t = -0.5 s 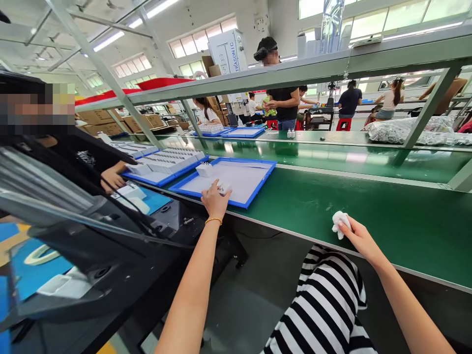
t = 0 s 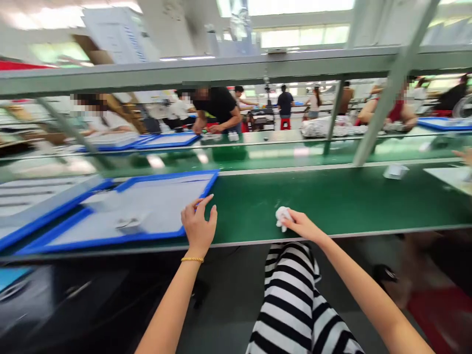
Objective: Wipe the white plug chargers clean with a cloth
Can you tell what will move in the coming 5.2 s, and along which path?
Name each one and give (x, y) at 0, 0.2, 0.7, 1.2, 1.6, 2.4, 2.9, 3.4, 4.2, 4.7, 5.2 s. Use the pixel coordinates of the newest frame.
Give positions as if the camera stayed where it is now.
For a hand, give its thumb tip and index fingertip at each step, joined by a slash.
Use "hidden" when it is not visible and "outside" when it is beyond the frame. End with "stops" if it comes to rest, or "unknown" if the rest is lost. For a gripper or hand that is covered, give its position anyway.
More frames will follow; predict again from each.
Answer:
white cloth: (282, 216) (293, 205) (394, 173) (391, 173) (339, 178) (296, 206) (306, 193) (292, 203) (278, 201) (278, 202) (281, 206)
white plug charger: (395, 171) (395, 171) (395, 171) (396, 170) (346, 181) (277, 216) (278, 216) (277, 216) (277, 217) (276, 218) (278, 221)
left hand: (214, 206)/(211, 197) (271, 215)/(273, 208) (289, 219)/(291, 213) (289, 218)/(292, 213) (289, 218)/(292, 212) (291, 218)/(280, 196) (291, 220)/(280, 195) (292, 220)/(280, 195) (293, 220)/(282, 205) (291, 220)/(285, 200) (294, 221)/(290, 211)
right hand: (280, 220)/(279, 222) (291, 210)/(290, 211) (395, 165)/(390, 167) (386, 167)/(387, 170) (346, 172)/(342, 179) (293, 202)/(300, 211) (305, 182)/(308, 198) (288, 209)/(294, 210) (287, 205)/(283, 208) (288, 209)/(282, 211) (286, 213)/(287, 215)

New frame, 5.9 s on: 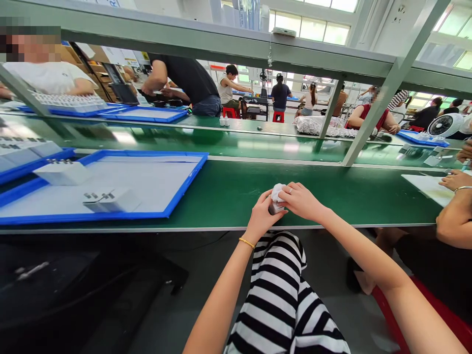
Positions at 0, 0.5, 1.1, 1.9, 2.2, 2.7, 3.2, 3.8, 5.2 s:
white cloth: (278, 193) (278, 193) (277, 194) (280, 196) (296, 202) (298, 204) (298, 205) (297, 206) (378, 168)
white plug charger: (277, 206) (277, 207) (277, 207) (278, 211) (261, 206) (237, 198) (150, 194) (123, 200) hidden
left hand: (284, 210)/(280, 195) (285, 210)/(283, 198) (283, 211)/(282, 203) (285, 215)/(283, 203) (265, 212)/(266, 189) (238, 204)/(234, 185) (166, 190)/(137, 172) (138, 202)/(113, 185) (219, 189)/(213, 185)
right hand: (282, 200)/(281, 200) (285, 198)/(283, 202) (283, 200)/(280, 204) (280, 203)/(285, 207) (294, 203)/(296, 207) (295, 206)/(296, 207) (295, 207)/(296, 210) (295, 208)/(297, 212) (360, 171)/(374, 164)

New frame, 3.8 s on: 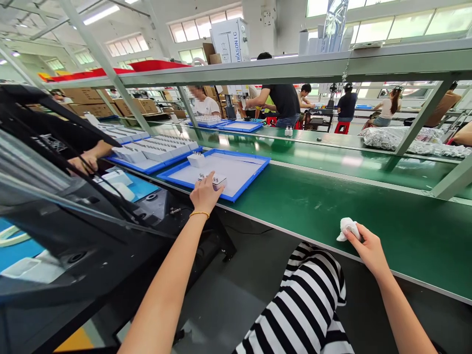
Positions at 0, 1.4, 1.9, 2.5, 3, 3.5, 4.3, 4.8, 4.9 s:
white cloth: (347, 229) outside outside outside (432, 196) (332, 203) (330, 216) (325, 206) (323, 203)
white plug charger: (218, 183) hidden hidden hidden (205, 180) stops
white plug charger: outside outside outside outside (414, 207) (330, 217) (314, 216) stops
left hand: (223, 186)/(215, 172) (274, 190)/(269, 186) unknown
right hand: (344, 231)/(345, 236) (467, 212)/outside outside outside (411, 205)/(426, 197) (332, 218)/(331, 207) (324, 218)/(326, 219) (320, 211)/(321, 215) (319, 211)/(320, 214)

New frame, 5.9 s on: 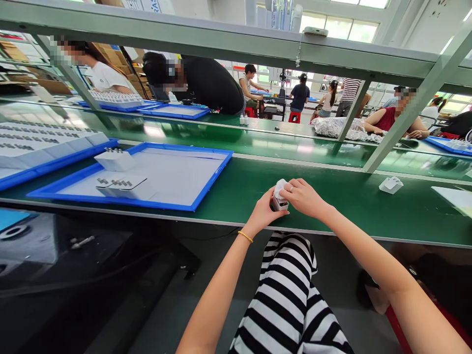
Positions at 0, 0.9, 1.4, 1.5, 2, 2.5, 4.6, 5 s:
white cloth: (281, 188) (281, 194) (281, 194) (282, 194) (301, 192) (318, 202) (402, 185) (413, 178)
white plug charger: (280, 203) (281, 206) (281, 206) (282, 207) (279, 204) (260, 197) (152, 190) (152, 190)
left hand: (288, 212)/(281, 187) (288, 211)/(286, 199) (289, 211)/(286, 201) (289, 212)/(287, 201) (283, 213)/(282, 187) (273, 201)/(268, 179) (288, 205)/(290, 197) (289, 206)/(292, 200)
right hand: (289, 194)/(284, 197) (289, 198)/(284, 202) (291, 199)/(283, 203) (291, 200)/(284, 204) (304, 191)/(299, 196) (350, 202)/(316, 206) (387, 174)/(405, 177) (386, 176)/(405, 177)

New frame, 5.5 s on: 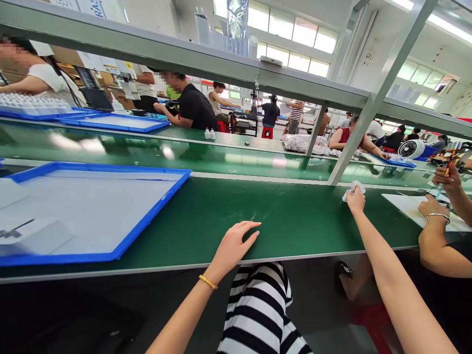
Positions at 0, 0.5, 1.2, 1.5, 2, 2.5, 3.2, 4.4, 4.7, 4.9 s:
white cloth: (357, 188) (318, 186) (261, 212) (272, 221) (263, 212) (254, 214) (254, 217) (263, 217) (284, 230) (285, 228)
white plug charger: (348, 196) (312, 199) (249, 232) (249, 232) (246, 233) (245, 236) (246, 240) (246, 243) (229, 239) (209, 234)
left hand: (256, 231)/(261, 226) (257, 231)/(261, 224) (264, 238)/(255, 222) (264, 238)/(253, 219) (263, 239)/(254, 219) (262, 239)/(254, 215) (263, 236)/(260, 219) (264, 240)/(261, 218) (244, 236)/(244, 209) (223, 233)/(225, 203)
right hand: (348, 192)/(351, 187) (314, 196)/(314, 188) (264, 228)/(261, 221) (271, 215)/(277, 224) (260, 221)/(265, 223) (262, 221)/(258, 223) (263, 224)/(258, 227) (265, 222)/(266, 228) (281, 230)/(282, 232) (285, 230)/(284, 230)

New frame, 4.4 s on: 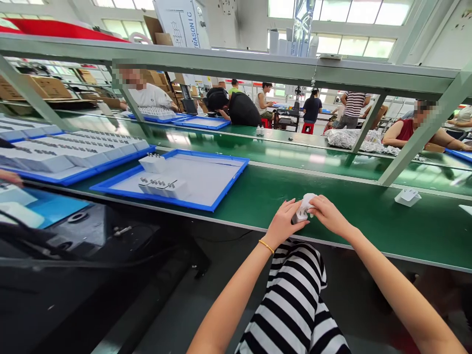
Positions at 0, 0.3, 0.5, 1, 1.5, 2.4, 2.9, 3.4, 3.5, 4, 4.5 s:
white cloth: (308, 203) (325, 218) (326, 218) (327, 218) (326, 218) (326, 219) (325, 219) (323, 218) (324, 218) (353, 195) (404, 196)
white plug charger: (299, 215) (287, 210) (271, 204) (258, 204) (187, 189) (178, 188) (166, 185) (152, 181) (152, 181) hidden hidden
left hand: (306, 222)/(305, 203) (290, 216)/(291, 193) (273, 210)/(277, 186) (261, 203)/(258, 186) (199, 186)/(189, 173) (201, 192)/(196, 190) (171, 187)/(166, 187) (188, 183)/(183, 181) (199, 180)/(197, 178) (303, 219)/(303, 211) (309, 219)/(308, 211)
right hand: (310, 207)/(309, 212) (323, 217)/(323, 221) (326, 219)/(324, 220) (326, 220)/(323, 221) (325, 220)/(323, 222) (324, 221)/(324, 223) (324, 222)/(324, 223) (322, 219)/(321, 224) (322, 219)/(320, 224) (352, 199)/(352, 194) (402, 191)/(402, 191)

